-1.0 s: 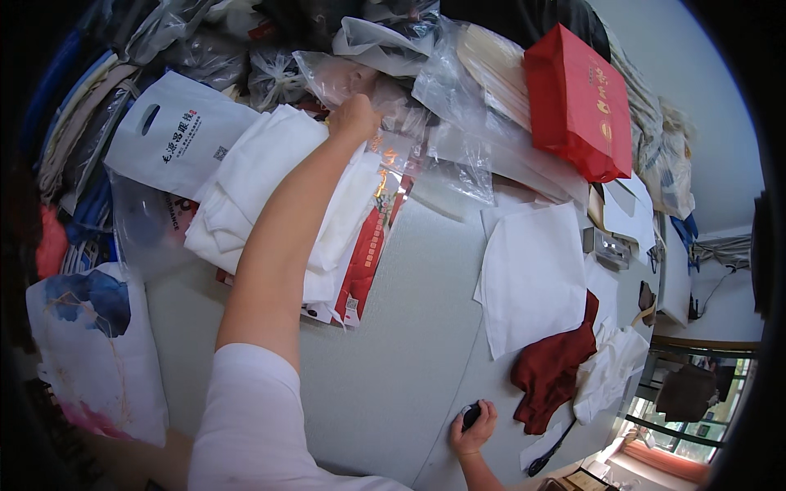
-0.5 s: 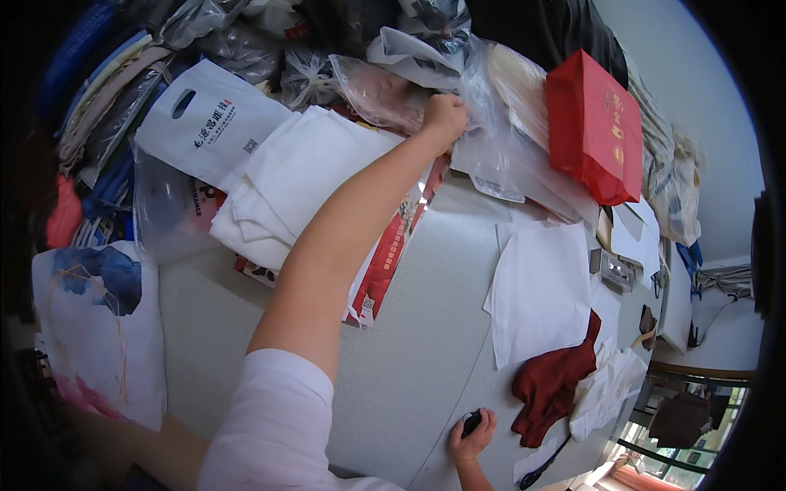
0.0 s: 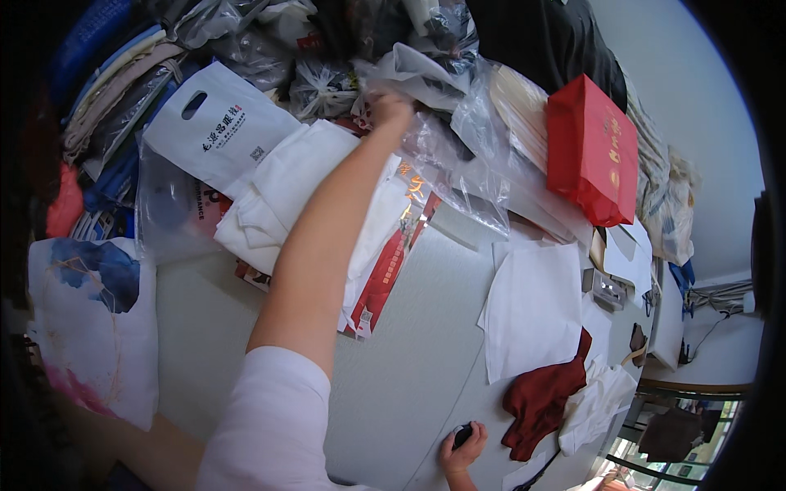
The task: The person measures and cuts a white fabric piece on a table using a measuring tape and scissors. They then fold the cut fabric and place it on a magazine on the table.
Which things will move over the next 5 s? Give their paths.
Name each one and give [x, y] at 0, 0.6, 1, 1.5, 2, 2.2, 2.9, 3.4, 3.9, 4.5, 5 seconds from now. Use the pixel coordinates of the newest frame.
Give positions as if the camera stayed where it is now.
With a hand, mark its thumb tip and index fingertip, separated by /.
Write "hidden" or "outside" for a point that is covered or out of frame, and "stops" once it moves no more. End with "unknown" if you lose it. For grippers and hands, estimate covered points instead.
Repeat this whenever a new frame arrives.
round black measuring tape: [462, 436] [462, 437] [462, 429] [450, 398] [450, 398] [450, 398] [450, 398] [450, 398] [450, 398] [450, 398] hidden
large black tailor's scissors: [536, 476] [536, 476] [536, 476] [536, 476] [536, 476] [534, 477] [548, 474] [581, 460] stops
small white fabric piece: [524, 474] [524, 474] [524, 474] [524, 474] [524, 474] [524, 474] [510, 487] outside outside [634, 486] [662, 438]
left hand: [415, 104]/[413, 100] [425, 182]/[426, 170] [409, 427]/[425, 414] [422, 449]/[438, 435] [485, 472]/[493, 461] [506, 464]/[507, 457] [494, 479]/[493, 474] outside/[574, 488] outside [632, 485]/[632, 481] [660, 431]/[658, 432]
right hand: [453, 436]/[474, 424] [451, 435]/[472, 423] [446, 428]/[470, 418] [450, 472]/[468, 463] outside [507, 490]/[524, 483] [549, 487]/[555, 479] [568, 476]/[574, 470] outside [633, 484]/[631, 480] [663, 434]/[660, 434]

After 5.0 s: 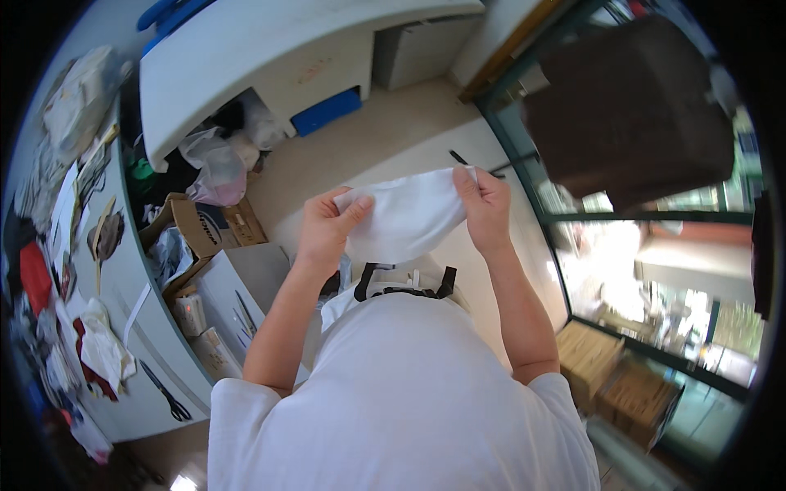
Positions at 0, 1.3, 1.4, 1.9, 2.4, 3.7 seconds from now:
small white fabric piece: [407, 215] outside outside outside [516, 2] [672, 297]
left hand: [367, 199]/[369, 204] outside outside outside outside [669, 280]/[664, 284]
right hand: [454, 173]/[447, 183] outside outside outside [538, 32]/[536, 37] [664, 310]/[660, 306]

